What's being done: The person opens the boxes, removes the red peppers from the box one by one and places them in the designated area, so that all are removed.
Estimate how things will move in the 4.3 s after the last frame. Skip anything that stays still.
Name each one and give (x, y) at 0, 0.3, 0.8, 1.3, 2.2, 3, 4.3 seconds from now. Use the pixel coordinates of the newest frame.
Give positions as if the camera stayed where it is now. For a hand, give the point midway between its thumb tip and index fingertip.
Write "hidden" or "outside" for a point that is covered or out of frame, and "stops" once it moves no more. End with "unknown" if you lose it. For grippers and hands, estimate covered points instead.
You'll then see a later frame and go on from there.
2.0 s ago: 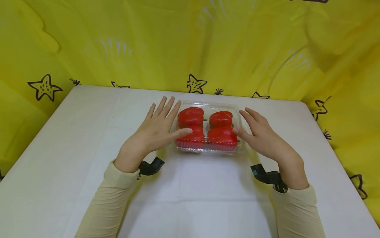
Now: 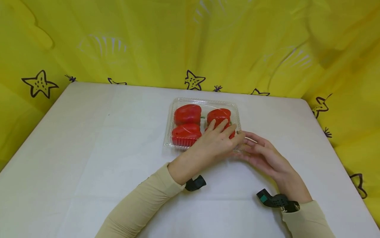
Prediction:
left hand: (242, 144) (242, 144) (243, 146) (243, 147) (246, 148) (202, 137) (183, 124)
right hand: (246, 141) (245, 141) (245, 141) (245, 142) (246, 140) (247, 132) (242, 119)

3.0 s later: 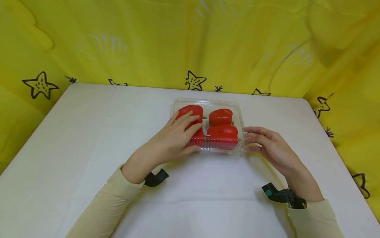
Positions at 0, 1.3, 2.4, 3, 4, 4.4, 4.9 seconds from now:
red bell pepper: (223, 136) (222, 136) (223, 135) (224, 135) (225, 147) stops
red bell pepper: (221, 118) (222, 117) (223, 116) (224, 117) (222, 126) stops
left hand: (204, 137) (185, 125) (185, 115) (183, 114) (183, 119) (185, 108) (183, 103)
right hand: (249, 132) (243, 120) (246, 120) (247, 121) (251, 116) (250, 118) (243, 125)

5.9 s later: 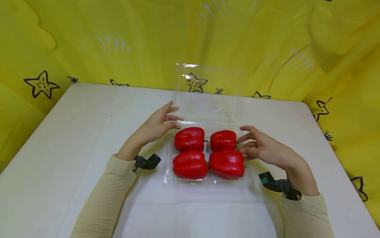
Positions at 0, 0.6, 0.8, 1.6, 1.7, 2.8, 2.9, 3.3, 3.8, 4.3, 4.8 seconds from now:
red bell pepper: (227, 164) (226, 163) (225, 160) (225, 156) (225, 156) (225, 156) (225, 156) (225, 157) (225, 156) (227, 152) (235, 145)
left hand: (180, 112) (179, 118) (179, 116) (179, 114) (178, 113) (189, 135) (191, 140) (191, 146) unknown
right hand: (243, 141) (243, 139) (243, 136) (242, 134) (242, 133) (241, 133) (237, 137) (224, 155) (223, 156) (228, 151) (234, 144)

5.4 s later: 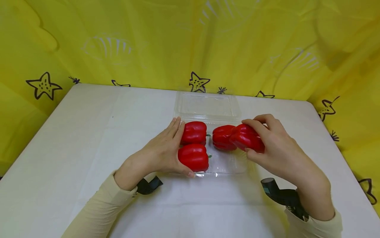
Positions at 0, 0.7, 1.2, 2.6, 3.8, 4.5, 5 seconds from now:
red bell pepper: (249, 138) (259, 129) (262, 126) (265, 125) stops
right hand: (249, 138) (260, 127) (263, 125) (266, 125) (266, 123) (265, 122) (265, 120)

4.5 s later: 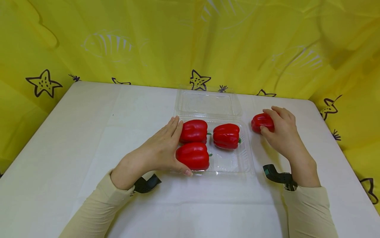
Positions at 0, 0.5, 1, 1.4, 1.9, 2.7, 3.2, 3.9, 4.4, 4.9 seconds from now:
red bell pepper: (226, 136) (226, 136) (226, 136) (226, 136) (226, 136) (226, 136) (226, 138) (226, 141) (230, 137) (238, 132)
right hand: (267, 121) (266, 119) (263, 117) (255, 118) (245, 123) (226, 140) (223, 141) (224, 142) (228, 138) (238, 134)

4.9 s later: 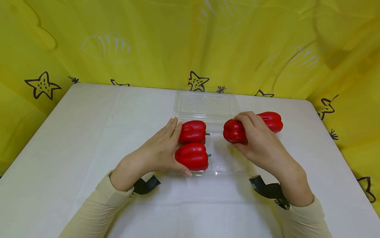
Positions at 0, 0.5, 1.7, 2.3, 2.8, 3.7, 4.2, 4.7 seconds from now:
red bell pepper: (236, 132) (248, 126) (285, 118) (297, 117) (298, 122) stops
right hand: (236, 134) (248, 129) (287, 119) (300, 117) (301, 122) (296, 125) stops

